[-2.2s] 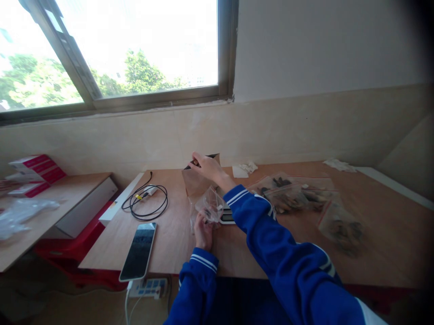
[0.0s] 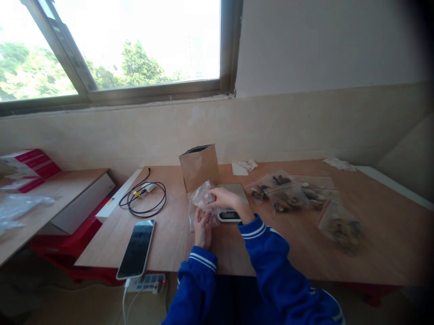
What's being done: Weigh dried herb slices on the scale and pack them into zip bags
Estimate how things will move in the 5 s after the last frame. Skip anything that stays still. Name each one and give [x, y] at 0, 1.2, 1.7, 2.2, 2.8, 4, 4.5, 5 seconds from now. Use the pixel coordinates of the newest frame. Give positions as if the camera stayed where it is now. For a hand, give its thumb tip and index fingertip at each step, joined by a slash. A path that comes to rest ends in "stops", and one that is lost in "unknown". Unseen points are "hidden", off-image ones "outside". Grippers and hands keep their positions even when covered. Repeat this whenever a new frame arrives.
clear zip bag with red seal: [204, 200] [201, 201] [201, 201] [202, 201] [221, 200] [202, 205] [198, 212] [199, 215]
left hand: [209, 212]/[203, 205] [202, 211]/[200, 209] [203, 212]/[201, 209] [203, 212]/[202, 209] [209, 215]/[208, 209] [206, 215]/[203, 202] [204, 222]/[205, 209] [236, 228]/[239, 223]
right hand: [208, 208]/[210, 203] [200, 146]/[197, 144] [198, 147]/[196, 145] [197, 156]/[194, 150] [236, 176]/[229, 178] [321, 218]/[324, 211] [300, 213]/[301, 204] [323, 225]/[324, 223]

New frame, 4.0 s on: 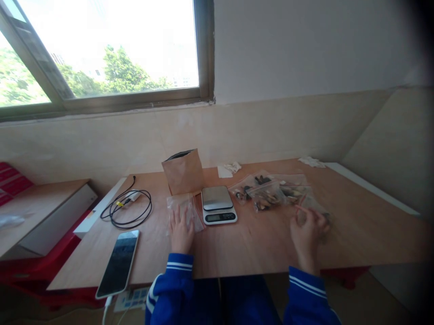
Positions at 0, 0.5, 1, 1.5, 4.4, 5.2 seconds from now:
clear zip bag with red seal: [186, 212] [183, 219] [170, 220] stops
clear zip bag with red seal: [315, 215] [315, 222] [312, 217] [217, 220] [188, 208] [187, 213]
left hand: [192, 221]/[189, 208] [190, 229]/[191, 215] [219, 232]/[222, 227] [203, 210]/[215, 213] [185, 207]/[191, 204] unknown
right hand: [296, 215]/[298, 208] [277, 212]/[278, 203] [298, 221]/[299, 219] [223, 219]/[216, 217] [185, 215]/[185, 198] [184, 224]/[183, 213]

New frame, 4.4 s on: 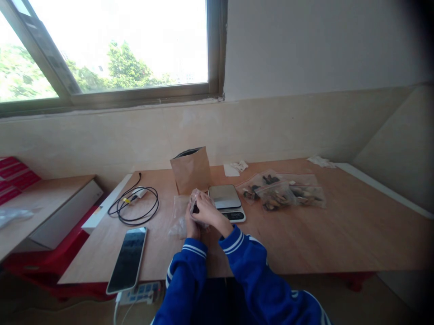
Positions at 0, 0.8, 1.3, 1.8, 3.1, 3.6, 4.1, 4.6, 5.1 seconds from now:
handful of brown herb slices: hidden hidden [195, 214] [201, 198] [189, 152] hidden hidden hidden hidden
handful of black herb slices: hidden hidden hidden [196, 214] [198, 214] [198, 214] [198, 212] [197, 210] [197, 142]
right hand: [193, 213]/[192, 196] [193, 222]/[191, 210] [195, 219]/[191, 214] [195, 200]/[192, 199] [188, 153]/[187, 153] [193, 157]/[193, 156] [199, 210]/[199, 212] [198, 213]/[197, 209] [197, 145]/[202, 140]

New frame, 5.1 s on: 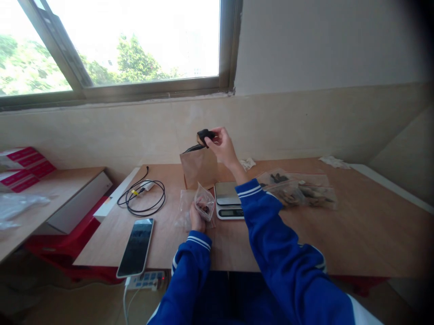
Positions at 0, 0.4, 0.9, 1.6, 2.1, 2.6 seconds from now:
handful of black herb slices: [205, 136] [198, 144] [197, 147] hidden hidden hidden
right hand: [206, 139]/[210, 134] [196, 146]/[198, 140] [197, 151]/[194, 140] [198, 164]/[193, 164] [205, 210]/[203, 210] [209, 214]/[202, 207]

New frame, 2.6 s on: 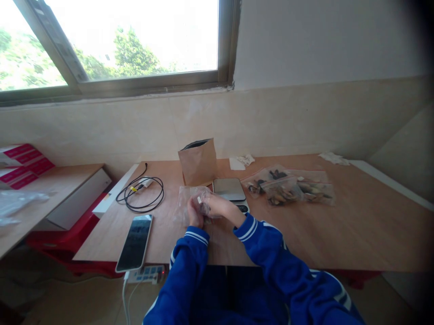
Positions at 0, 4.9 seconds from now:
right hand: [207, 210]/[200, 204] [193, 145]/[192, 146]

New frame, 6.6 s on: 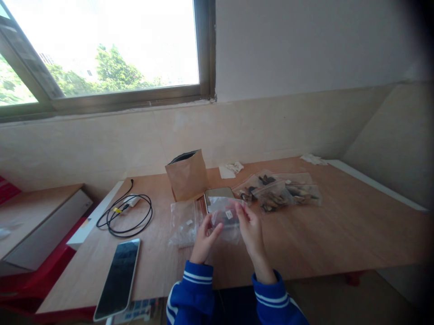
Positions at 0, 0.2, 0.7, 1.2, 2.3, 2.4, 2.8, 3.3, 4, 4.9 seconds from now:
clear zip bag with red seal: [225, 218] [235, 227] [213, 217] [198, 225] stops
zip bag of dried herb slices: [273, 198] [273, 198] [273, 198] [273, 198] [271, 210] [269, 209] [259, 238] [236, 234] [227, 229] [233, 229]
left hand: [219, 227]/[217, 217] [221, 229]/[218, 227] [196, 223]/[192, 225] [179, 222]/[173, 225] [199, 226]/[201, 218] [204, 227]/[203, 216] [242, 243]/[234, 220] [223, 223]/[222, 229] [223, 224]/[222, 233] unknown
right hand: [237, 205]/[229, 201] [250, 207]/[242, 201] [223, 228]/[222, 214] [245, 214]/[238, 215] [264, 224]/[264, 222] [267, 224]/[267, 224] [269, 216]/[277, 220] [232, 225]/[232, 232] [225, 228]/[221, 237] [251, 212]/[244, 226]

